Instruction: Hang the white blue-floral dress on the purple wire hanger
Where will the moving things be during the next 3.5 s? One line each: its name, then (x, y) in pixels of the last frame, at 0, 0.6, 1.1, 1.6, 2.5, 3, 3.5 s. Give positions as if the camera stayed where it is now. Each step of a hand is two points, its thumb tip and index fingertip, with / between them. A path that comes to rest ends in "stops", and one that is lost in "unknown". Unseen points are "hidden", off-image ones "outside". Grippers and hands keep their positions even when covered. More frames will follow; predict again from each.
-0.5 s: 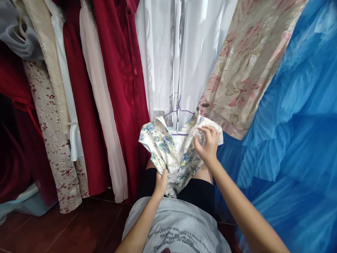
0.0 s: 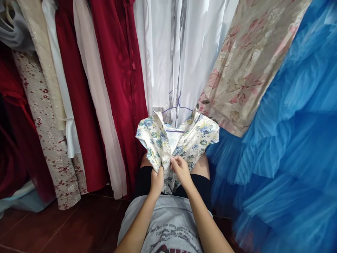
white blue-floral dress: (175, 149) (174, 152) (176, 149) (177, 143) (175, 146) (176, 144) (184, 150)
left hand: (163, 166)/(163, 160) (160, 166)/(148, 157) (175, 165)/(175, 169) (177, 171)/(178, 172) (167, 105)/(167, 110) (138, 120)/(140, 122) (159, 143)/(158, 146)
right hand: (171, 158)/(172, 163) (178, 161)/(180, 167) (178, 144)/(177, 148) (184, 111)/(184, 113) (174, 127)/(178, 131) (166, 147)/(168, 151) (200, 151)/(199, 153)

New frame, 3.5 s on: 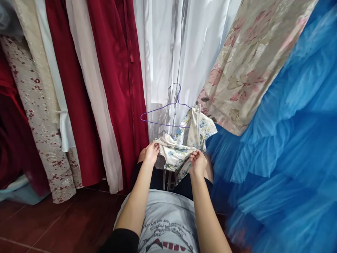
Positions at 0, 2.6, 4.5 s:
white blue-floral dress: (182, 148) (162, 148) (173, 145)
left hand: (157, 139)/(155, 143) (145, 113)/(145, 113) (150, 109)/(149, 114)
right hand: (198, 149)/(197, 151) (181, 130)/(183, 134) (194, 122)/(188, 126)

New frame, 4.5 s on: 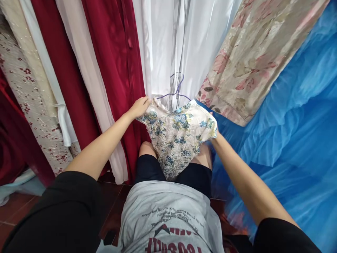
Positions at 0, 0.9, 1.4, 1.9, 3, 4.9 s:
white blue-floral dress: (176, 137) hidden hidden (167, 140) (168, 135) (173, 140)
right hand: (198, 113)/(192, 118) (177, 201)/(161, 162) (180, 157)/(174, 156) (181, 142)/(179, 147) (176, 142)/(178, 147) (176, 132)/(175, 136)

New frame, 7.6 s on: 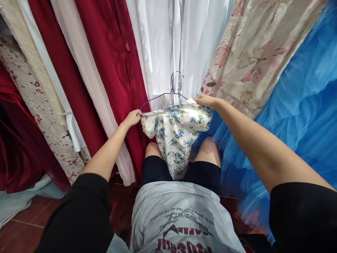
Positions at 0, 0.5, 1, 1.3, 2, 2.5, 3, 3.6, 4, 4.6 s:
white blue-floral dress: (176, 135) (176, 135) (177, 132) (137, 149) (175, 135) (178, 137) (178, 140) (182, 138) (180, 131) (181, 133)
purple wire hanger: (172, 98) (173, 96) (155, 89) (138, 103) (184, 89) (186, 95) stops
left hand: (140, 118)/(142, 116) (151, 99)/(147, 95) (150, 84)/(146, 96) (159, 75)/(161, 91) (153, 114)/(156, 112) (163, 125)/(160, 121) (165, 136)/(162, 133) (181, 151)/(178, 149) (182, 162)/(189, 160) (185, 101)/(185, 102)
right hand: (192, 94)/(199, 95) (194, 99)/(196, 104) (195, 73)/(187, 92) (172, 121)/(169, 90) (205, 111)/(207, 99) (210, 111)/(208, 93) (189, 134)/(190, 140) (182, 147)/(183, 154) (187, 103)/(189, 104) (189, 102)/(189, 107)

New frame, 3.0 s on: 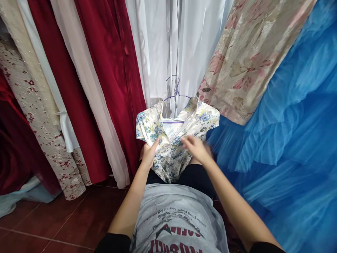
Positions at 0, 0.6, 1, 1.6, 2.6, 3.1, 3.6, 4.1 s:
white blue-floral dress: (173, 143) (177, 141) (175, 134) (176, 136) (180, 142) (190, 156) (188, 163) (185, 170)
left hand: (160, 139)/(158, 136) (176, 154)/(173, 152) (177, 164)/(183, 162) (180, 105)/(180, 106) (150, 132)/(149, 132) (192, 139)/(193, 139) (189, 141)/(197, 140) (165, 160)/(162, 159)
right hand: (183, 137)/(185, 143) (177, 150)/(177, 156) (182, 107)/(184, 108) (184, 106)/(184, 111) (189, 127)/(188, 130) (196, 139)/(182, 141) (196, 142)/(189, 143) (194, 164)/(190, 161)

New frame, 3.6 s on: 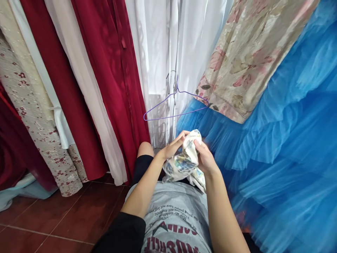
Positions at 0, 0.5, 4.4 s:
white blue-floral dress: (185, 160) (182, 167) (163, 136)
left hand: (187, 138)/(195, 138) (162, 157)/(159, 156) (161, 148)/(160, 141)
right hand: (193, 139)/(186, 141) (190, 162)/(187, 158) (169, 141)/(172, 144)

